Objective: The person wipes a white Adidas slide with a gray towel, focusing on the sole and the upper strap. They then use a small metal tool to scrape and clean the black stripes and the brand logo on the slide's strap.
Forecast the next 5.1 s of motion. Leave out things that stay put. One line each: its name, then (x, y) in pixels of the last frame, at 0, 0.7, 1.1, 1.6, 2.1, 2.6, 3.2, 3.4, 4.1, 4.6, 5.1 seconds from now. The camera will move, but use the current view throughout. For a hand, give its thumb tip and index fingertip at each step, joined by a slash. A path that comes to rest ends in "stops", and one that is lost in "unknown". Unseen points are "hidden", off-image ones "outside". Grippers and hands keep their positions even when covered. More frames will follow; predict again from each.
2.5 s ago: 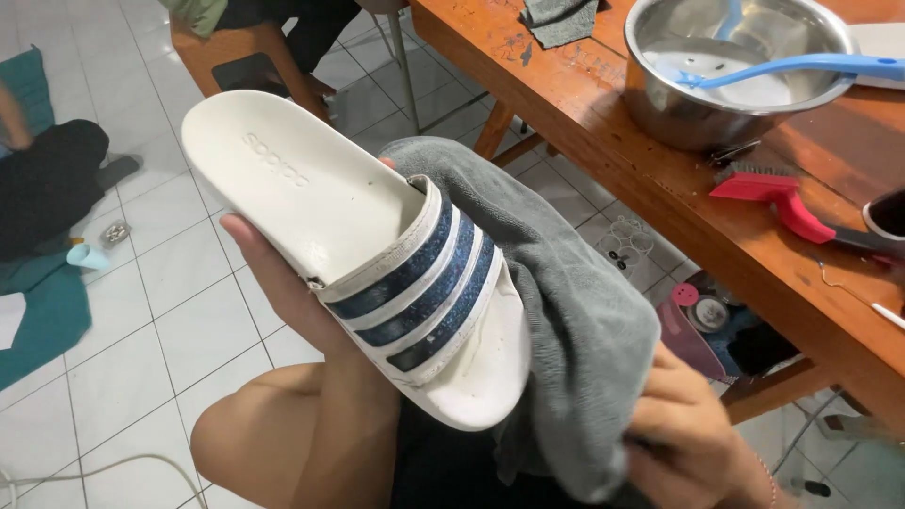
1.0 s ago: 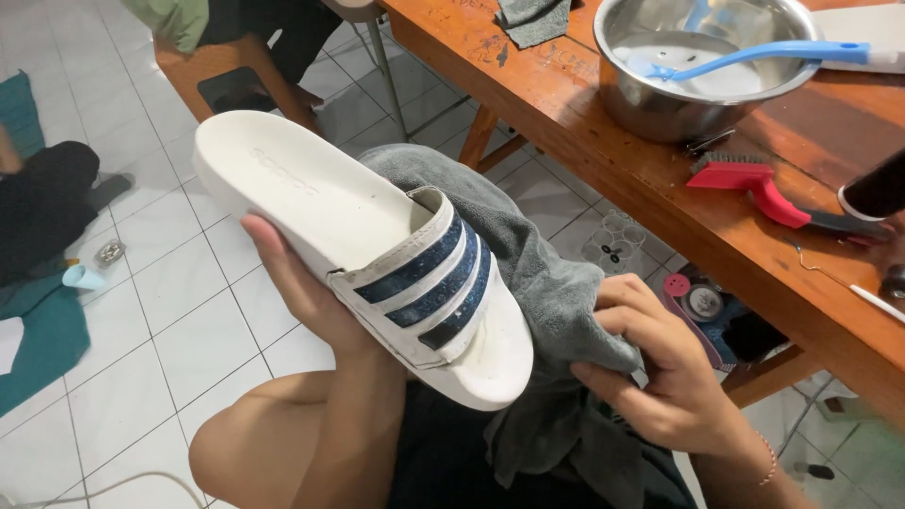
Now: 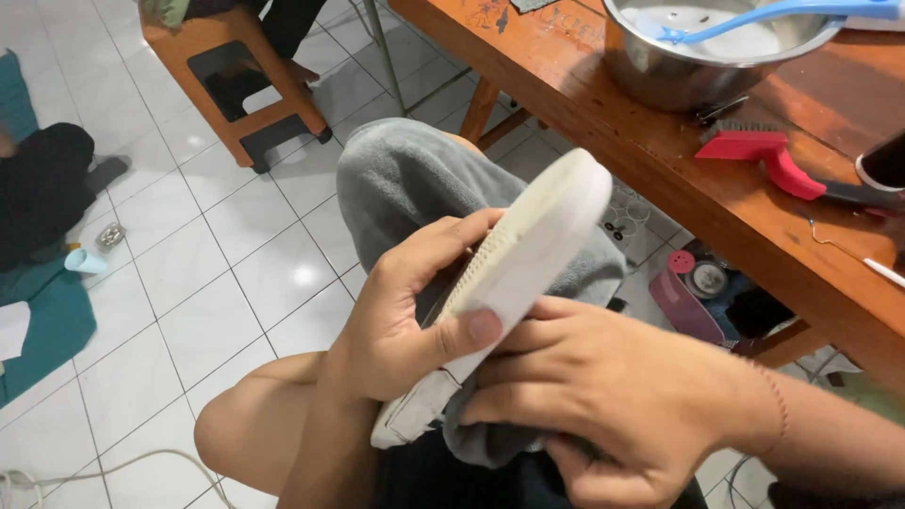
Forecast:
white Adidas slide with dark stripes: (495, 290) (510, 304) (471, 305) (435, 320) (395, 306) (383, 314) (392, 307) (369, 308) (481, 302) (497, 285) (504, 306)
gray towel: (452, 198) (442, 206) (525, 268) (520, 225) (523, 265) (521, 259) (496, 221) (392, 195) stops
left hand: (489, 306)/(510, 218) (519, 319)/(536, 235) (470, 268)/(465, 296) (369, 260)/(459, 269) (315, 271)/(432, 233) (308, 291)/(434, 242) (299, 298)/(443, 262) (303, 302)/(455, 274) (420, 328)/(456, 256) (426, 292)/(473, 220) (418, 230)/(566, 236)
right hand: (563, 450)/(472, 422) (555, 373)/(502, 351) (543, 360)/(489, 345) (551, 329)/(517, 269) (616, 298)/(625, 260) (512, 154)/(513, 159) (483, 83)/(462, 17) (494, 171)/(474, 93) (614, 346)/(602, 337) (607, 343)/(603, 321) (643, 351)/(631, 326)

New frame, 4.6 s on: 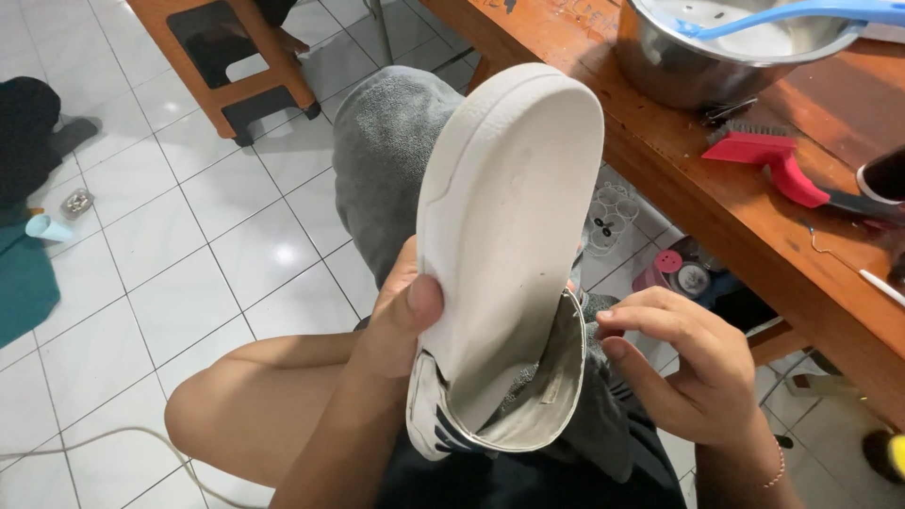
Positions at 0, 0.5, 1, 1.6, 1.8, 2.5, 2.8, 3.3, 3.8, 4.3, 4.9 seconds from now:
white Adidas slide with dark stripes: (502, 276) (512, 300) (491, 324) (456, 332) (464, 337) (461, 339) (458, 342) (457, 349) (450, 339) (429, 336) (461, 350)
gray towel: (389, 170) (389, 170) (389, 170) (539, 205) (547, 243) (521, 220) (539, 241) (556, 240) (548, 219) (508, 129) (508, 129)
left hand: (428, 281)/(477, 205) (425, 213)/(580, 227) (431, 207)/(556, 229) (399, 234)/(506, 261) (431, 243)/(508, 249) (440, 247)/(511, 243) (440, 244)/(509, 243) (446, 248)/(519, 255) (387, 245)/(492, 253) (374, 223)/(495, 248) (447, 275)/(476, 315)
right hand: (608, 340)/(606, 318) (647, 351)/(635, 325) (586, 337)/(578, 316) (610, 211)/(600, 205) (548, 325)/(547, 288) (474, 312)/(487, 300) (465, 347)/(479, 342) (457, 356)/(473, 348) (592, 194)/(594, 192) (590, 171)/(558, 183) (586, 289)/(595, 235)

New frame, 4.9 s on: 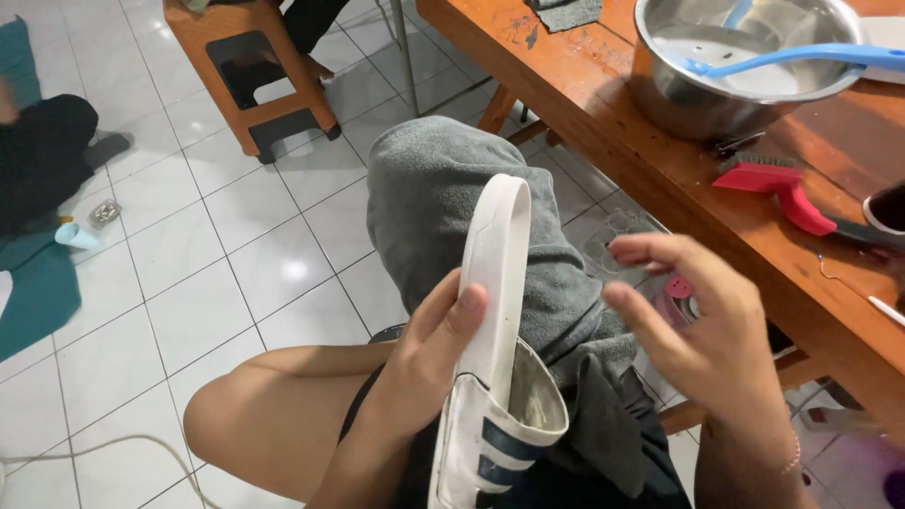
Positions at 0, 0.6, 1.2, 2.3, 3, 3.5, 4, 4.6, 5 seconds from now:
white Adidas slide with dark stripes: (488, 353) (442, 248) (540, 271) (542, 303) (511, 253) (528, 241) (500, 295) (494, 317) (493, 321)
left hand: (477, 282)/(500, 322) (336, 220)/(392, 163) (369, 279)/(411, 186) (359, 322)/(433, 180) (381, 281)/(419, 206) (428, 259)/(457, 212) (446, 325)/(446, 271) stops
right hand: (604, 301)/(613, 251) (631, 401)/(626, 253) (745, 454)/(747, 263) (743, 497)/(750, 305) (674, 387)/(725, 239) (643, 337)/(685, 230) (623, 332)/(644, 262) (621, 338)/(631, 284) (621, 336)/(629, 286)

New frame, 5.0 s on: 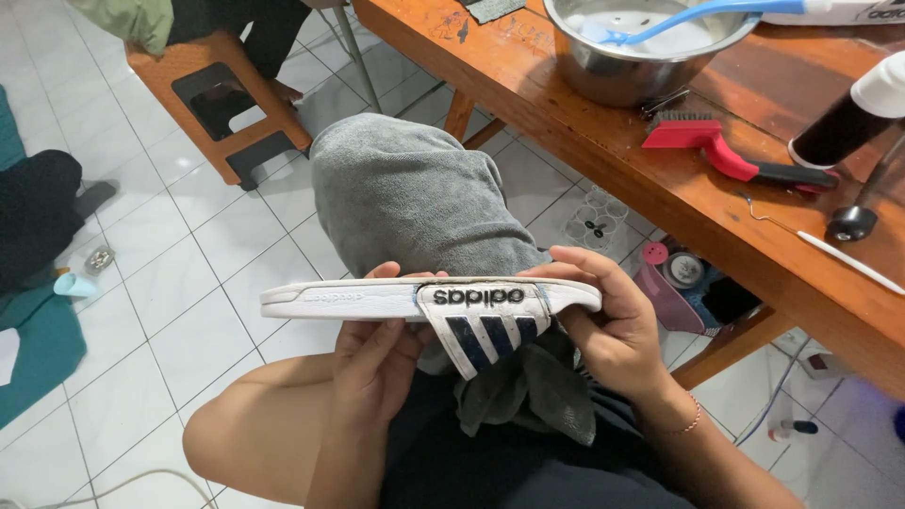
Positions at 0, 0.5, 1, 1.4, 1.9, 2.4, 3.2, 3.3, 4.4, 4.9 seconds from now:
white Adidas slide with dark stripes: (436, 304) (436, 308) (432, 319) (375, 321) (396, 334) (409, 342) (445, 352) (442, 350) (441, 358) (441, 358)
thin metal pick tool: (851, 263) (851, 263) (851, 263) (851, 263) (851, 263) (817, 239) (580, 354) (569, 352) (561, 351) (565, 358)
left hand: (397, 317)/(394, 267) (397, 322)/(395, 284) (395, 327)/(392, 292) (384, 336)/(397, 296) unknown
right hand: (557, 303)/(555, 254) (557, 305)/(552, 264) (558, 315)/(541, 280) (517, 340)/(498, 302) (811, 238)/(812, 219) (788, 219)/(792, 223) (545, 366)/(515, 360) (539, 361)/(503, 361) (532, 358)/(498, 359) (538, 372)/(504, 373)

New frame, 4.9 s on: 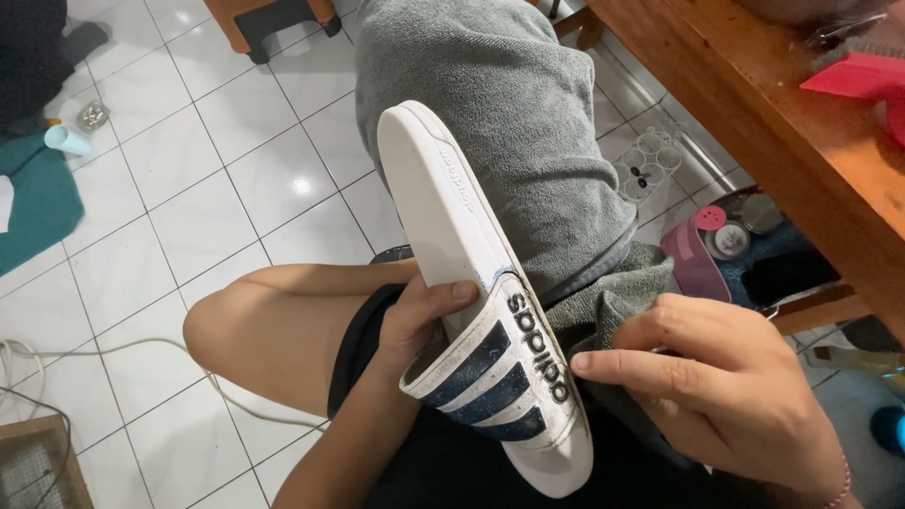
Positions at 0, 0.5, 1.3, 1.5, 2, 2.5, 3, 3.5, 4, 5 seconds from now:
thin metal pick tool: (662, 349) (661, 348) (674, 359) (675, 361) (673, 363) (673, 363) (670, 363) (673, 362) (672, 363) (681, 361)
right hand: (632, 366)/(581, 355) (628, 365)/(578, 355) (632, 371)/(592, 373) (630, 375)/(589, 376) (625, 380)/(586, 376) (628, 380)/(586, 378) (622, 383)/(586, 378) (628, 379)/(589, 381) (624, 379)/(588, 379) (640, 374)/(597, 373)

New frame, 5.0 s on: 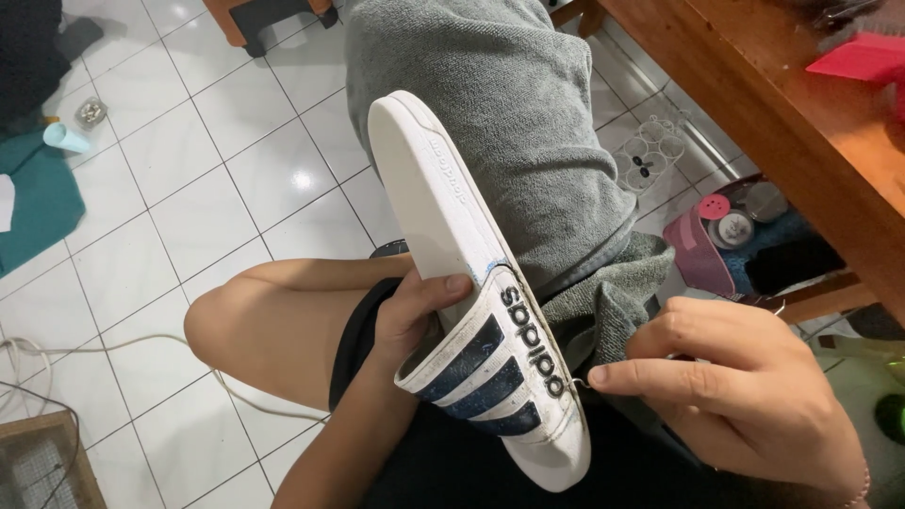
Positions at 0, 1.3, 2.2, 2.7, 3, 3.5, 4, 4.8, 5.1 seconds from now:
white Adidas slide with dark stripes: (477, 301) (477, 302) (477, 305) (492, 284) (520, 243) (468, 261) (478, 258) (487, 250) (487, 251)
thin metal pick tool: (679, 358) (681, 358) (681, 366) (627, 401) (623, 407) (586, 409) (625, 316) (653, 299) (643, 310)
left hand: (466, 280)/(490, 239) (465, 281)/(490, 245) (466, 283)/(493, 245) (476, 258)/(414, 190) (534, 388)/(494, 315) (519, 366)/(478, 385) (496, 322)/(491, 354) (511, 319)/(506, 349) (508, 319)/(504, 349)
right hand: (639, 369)/(595, 368) (637, 370)/(598, 371) (636, 377)/(604, 384) (571, 430)/(625, 332) (565, 413)/(635, 383) (525, 434)/(566, 392) (603, 324)/(595, 307) (611, 320)/(580, 321) (614, 337)/(580, 334)

